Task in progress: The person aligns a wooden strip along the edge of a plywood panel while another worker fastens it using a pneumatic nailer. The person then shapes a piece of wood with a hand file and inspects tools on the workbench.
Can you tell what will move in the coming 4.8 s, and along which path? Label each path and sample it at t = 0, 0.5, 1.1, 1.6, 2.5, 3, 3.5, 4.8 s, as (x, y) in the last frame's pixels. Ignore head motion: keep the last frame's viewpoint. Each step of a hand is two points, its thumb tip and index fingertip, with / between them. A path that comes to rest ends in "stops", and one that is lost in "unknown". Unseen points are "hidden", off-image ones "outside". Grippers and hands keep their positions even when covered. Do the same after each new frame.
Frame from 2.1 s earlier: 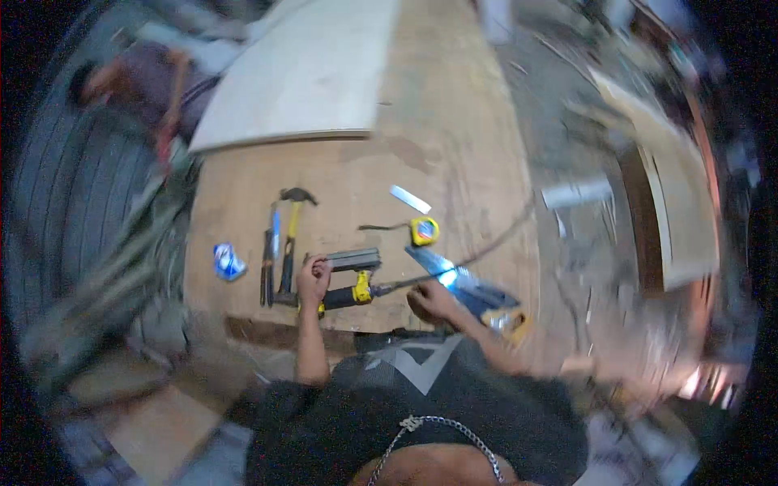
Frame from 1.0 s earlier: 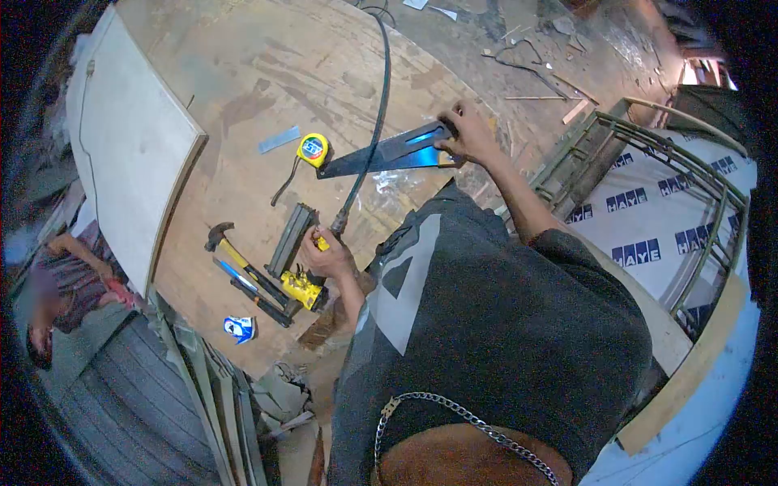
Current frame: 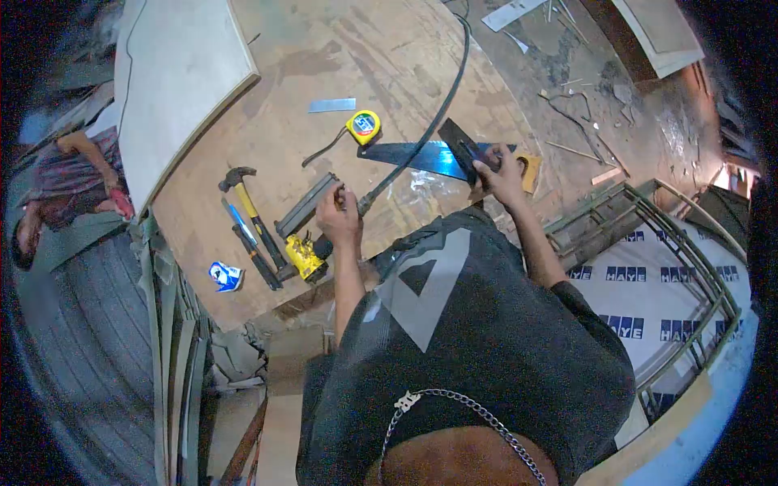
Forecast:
dark flat slotted metal blade: (468, 151) (473, 161) (472, 160) (472, 171) (478, 173) (455, 162) (465, 179) (438, 162)
left hand: (348, 188)/(340, 183) (345, 188)/(342, 182) (350, 184)/(343, 181) (411, 168)/(399, 148) (410, 163)/(397, 149) (409, 163)/(397, 150) (409, 163)/(396, 151) (421, 163)/(400, 146)
right hand: (478, 160)/(489, 151) (490, 160)/(488, 151) (489, 158)/(483, 148) (492, 179)/(487, 166) (485, 193)/(487, 159) (462, 180)/(462, 151) (466, 189)/(466, 166) (449, 183)/(449, 158)

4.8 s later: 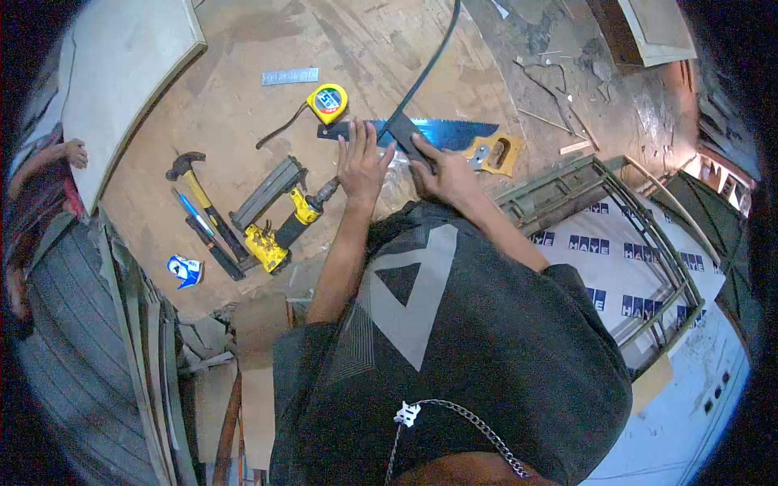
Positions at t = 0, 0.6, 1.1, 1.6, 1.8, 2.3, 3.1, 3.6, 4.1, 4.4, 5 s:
dark flat slotted metal blade: (412, 142) (439, 157) (442, 164) (432, 152) (425, 149) (432, 150) (439, 166) (434, 145) (439, 151) (437, 146) (432, 141)
right hand: (426, 170)/(427, 141) (444, 176)/(445, 147) (442, 176)/(442, 145) (439, 171)/(437, 144) (430, 166)/(428, 138) (438, 167)/(434, 141) (447, 184)/(450, 163) (448, 160)/(451, 146) (449, 163)/(453, 147) (448, 160)/(454, 143) (440, 155)/(450, 139)

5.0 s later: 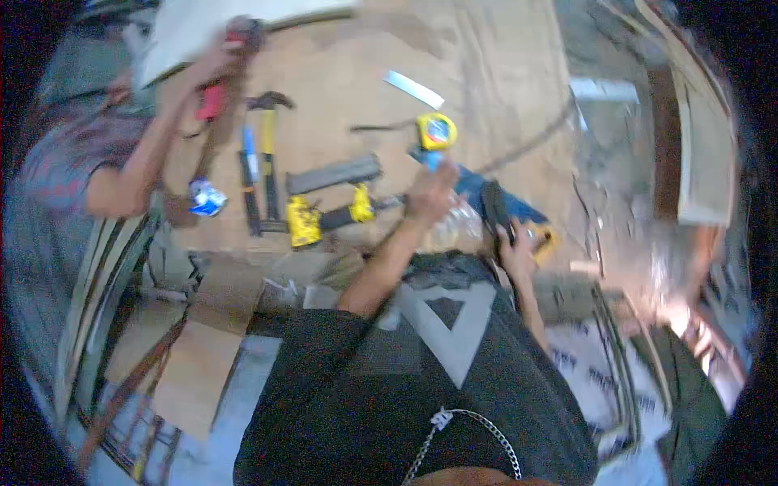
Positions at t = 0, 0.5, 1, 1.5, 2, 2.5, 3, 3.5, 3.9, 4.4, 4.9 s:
left hand: (463, 193)/(454, 165) (463, 194)/(453, 166) (414, 238)/(416, 217) (407, 233)/(407, 215) stops
right hand: (500, 225)/(510, 215) (506, 225)/(509, 218) (490, 225)/(494, 218) (488, 223)/(494, 221) (486, 222)/(492, 221) (487, 221)/(491, 223) (487, 222)/(494, 225) (487, 220)/(494, 219) stops

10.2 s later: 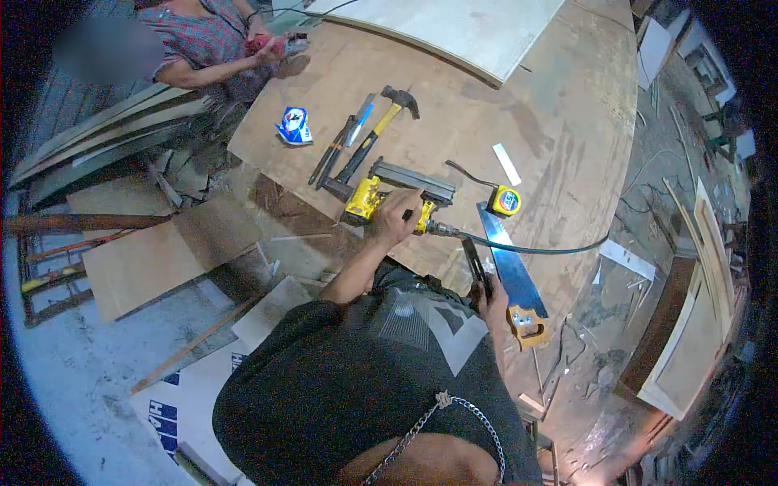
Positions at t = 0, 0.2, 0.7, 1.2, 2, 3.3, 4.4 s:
right hand: (482, 281)/(485, 274) (488, 285)/(492, 273) (489, 289)/(493, 281) (484, 290)/(488, 289) (485, 292)/(487, 292) (479, 292)/(479, 293) (482, 285)/(481, 286)

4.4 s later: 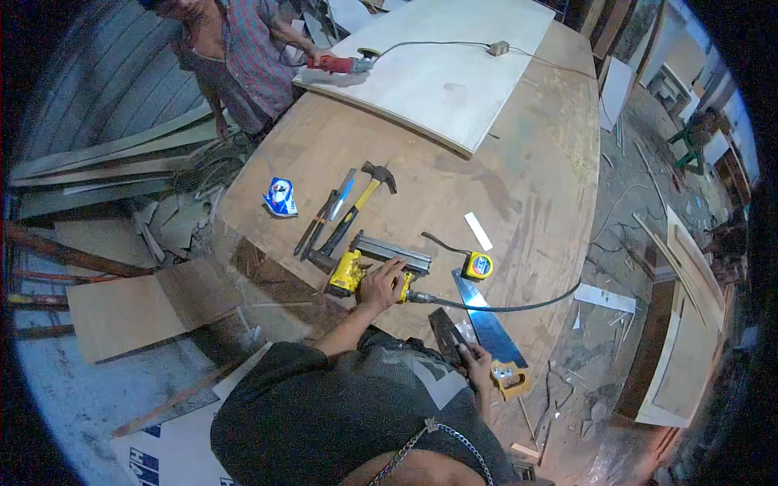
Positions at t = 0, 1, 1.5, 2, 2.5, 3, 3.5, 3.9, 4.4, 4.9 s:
dark flat slotted metal blade: (451, 335) (451, 330) (443, 333) (443, 342) (436, 332) (479, 306) (446, 293) (427, 338) (418, 321) (416, 320)
right hand: (461, 345)/(460, 346) (462, 345)/(459, 345) (454, 349)/(454, 349) (451, 347)/(448, 344) (452, 342)/(452, 340) (461, 333)/(464, 321) (451, 312)/(446, 295) (442, 346)/(437, 336) (428, 321)/(431, 315) (433, 313)/(435, 312)

